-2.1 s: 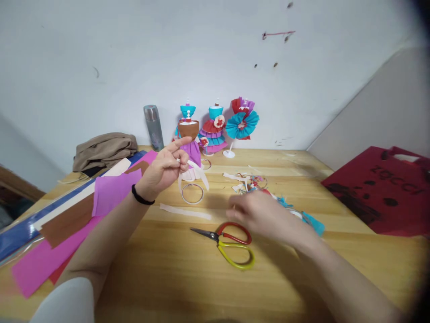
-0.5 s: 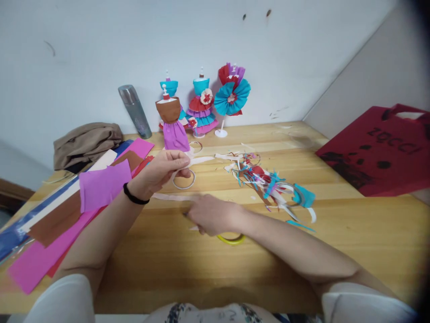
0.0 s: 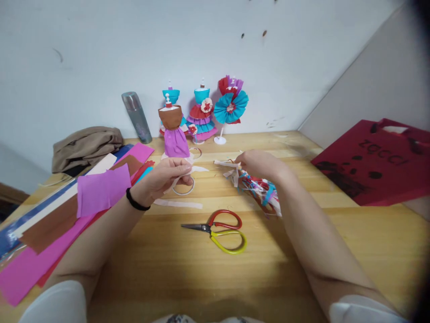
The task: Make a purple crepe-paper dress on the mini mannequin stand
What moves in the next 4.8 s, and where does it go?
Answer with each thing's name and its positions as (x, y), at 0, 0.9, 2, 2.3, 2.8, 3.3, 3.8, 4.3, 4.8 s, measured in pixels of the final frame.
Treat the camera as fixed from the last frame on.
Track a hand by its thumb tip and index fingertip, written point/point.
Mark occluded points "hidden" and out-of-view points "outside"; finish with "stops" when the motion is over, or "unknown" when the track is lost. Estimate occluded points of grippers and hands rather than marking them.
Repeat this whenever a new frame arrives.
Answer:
pale pink crepe-paper strip: (197, 169) (205, 173) (202, 185) (202, 184) (211, 172) (214, 174) (189, 158) (184, 158) (184, 158)
left hand: (195, 168)/(186, 176) (203, 174)/(202, 174) (209, 188)/(203, 193) (207, 193)/(204, 191) (209, 198)/(202, 193) (198, 190)/(200, 184) (198, 158)/(192, 169) (188, 152)/(186, 159) (179, 151)/(179, 156)
right hand: (241, 166)/(237, 168) (200, 174)/(209, 178) (203, 162)/(213, 171) (205, 159)/(215, 168) (216, 148)/(227, 160) (211, 152)/(222, 163) (189, 174)/(198, 170) (199, 166)/(206, 169) (203, 160)/(209, 162)

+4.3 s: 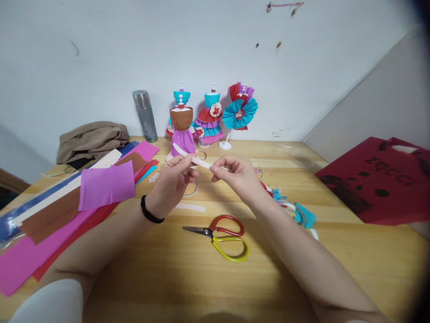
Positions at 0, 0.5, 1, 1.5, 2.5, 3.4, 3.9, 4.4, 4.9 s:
pale pink crepe-paper strip: (193, 159) (192, 159) (197, 157) (194, 162) (191, 161) (197, 160) (197, 161) (202, 165) (202, 166)
left hand: (198, 153)/(194, 161) (188, 151)/(188, 157) (195, 153)/(196, 159) (199, 159)/(194, 162) (199, 161)/(198, 163) (190, 154)/(187, 160) (194, 155)/(189, 162) (203, 163)/(203, 165) (202, 164)/(202, 165)
right hand: (208, 168)/(214, 172) (213, 163)/(217, 165) (210, 167)/(215, 169) (211, 168)/(215, 168) (211, 167)/(214, 170) (212, 165)/(218, 171) (214, 165)/(212, 161) (207, 171)/(205, 168) (206, 173)/(210, 173)

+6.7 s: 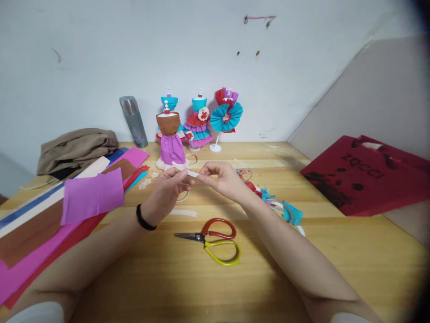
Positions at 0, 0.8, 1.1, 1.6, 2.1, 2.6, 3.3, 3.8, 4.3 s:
pale pink crepe-paper strip: (190, 173) (187, 172) (187, 170) (187, 171) (186, 171) (186, 171) (193, 185) stops
left hand: (191, 170)/(190, 174) (186, 168)/(180, 169) (183, 165)/(181, 169) (185, 165)/(185, 169) (181, 163)/(182, 169) (181, 162)/(184, 170) (197, 188)/(187, 198) (196, 187)/(192, 194) (193, 186)/(187, 195)

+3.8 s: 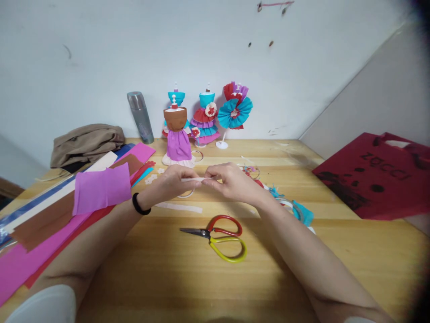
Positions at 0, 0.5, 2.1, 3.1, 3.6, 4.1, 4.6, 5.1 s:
pale pink crepe-paper strip: (197, 179) (200, 179) (200, 169) (204, 170) (194, 161) (187, 155) (189, 160) (194, 171)
scissors with red and yellow handles: (213, 236) (213, 236) (213, 236) (213, 236) (213, 236) (220, 199) (214, 187) (213, 191)
left hand: (202, 182)/(198, 190) (200, 182)/(193, 190) (178, 185)/(175, 185) (207, 181)/(199, 190) (200, 172)/(190, 181) (192, 166)/(185, 174) (193, 169)/(184, 177) (198, 181)/(188, 188)
right hand: (204, 180)/(207, 186) (205, 178)/(209, 185) (213, 163)/(218, 167) (212, 162)/(216, 170) (222, 238)/(200, 225) (230, 205)/(215, 186) (212, 198)/(210, 186) (207, 202)/(205, 194)

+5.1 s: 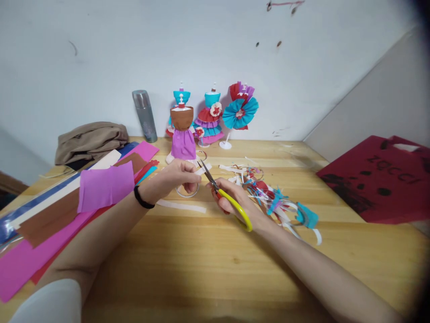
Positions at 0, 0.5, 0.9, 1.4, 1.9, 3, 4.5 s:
pale pink crepe-paper strip: (201, 170) (201, 173) (184, 146) (203, 168) (205, 166) (203, 173) (199, 163)
scissors with red and yellow handles: (220, 191) (222, 191) (214, 218) (205, 234) stops
left hand: (204, 181)/(194, 187) (205, 182)/(196, 189) (195, 155)/(186, 165) (212, 177)/(199, 185) (204, 167)/(194, 181) (198, 173)/(195, 180) (205, 166)/(201, 172)
right hand: (215, 202)/(211, 194) (208, 196)/(214, 196) (213, 225)/(211, 220) (205, 179)/(203, 165) (211, 160)/(216, 165) (203, 178)/(197, 167) (204, 169)/(208, 175)

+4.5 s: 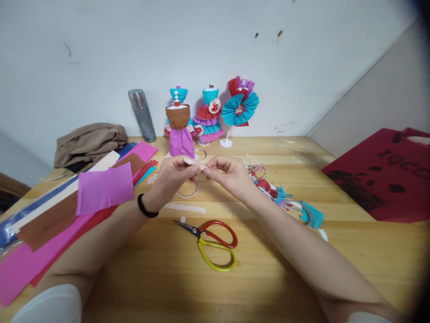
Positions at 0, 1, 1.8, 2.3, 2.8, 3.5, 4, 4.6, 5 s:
pale pink crepe-paper strip: (196, 163) (196, 161) (196, 161) (197, 159) (203, 173) (202, 163) (199, 164) stops
left hand: (202, 166)/(198, 172) (196, 156)/(202, 168) (199, 160)/(199, 170) (185, 152)/(198, 164) (205, 176)/(201, 177) (195, 166)/(191, 175) (188, 167)/(184, 173) (183, 164)/(179, 171) (181, 162)/(175, 171)
right hand: (201, 169)/(206, 175) (205, 166)/(208, 172) (211, 163)/(213, 168) (213, 160)/(215, 166) (205, 172)/(207, 177) (212, 163)/(216, 168) (213, 165)/(218, 171) (213, 164)/(218, 169) (214, 162)/(218, 167)

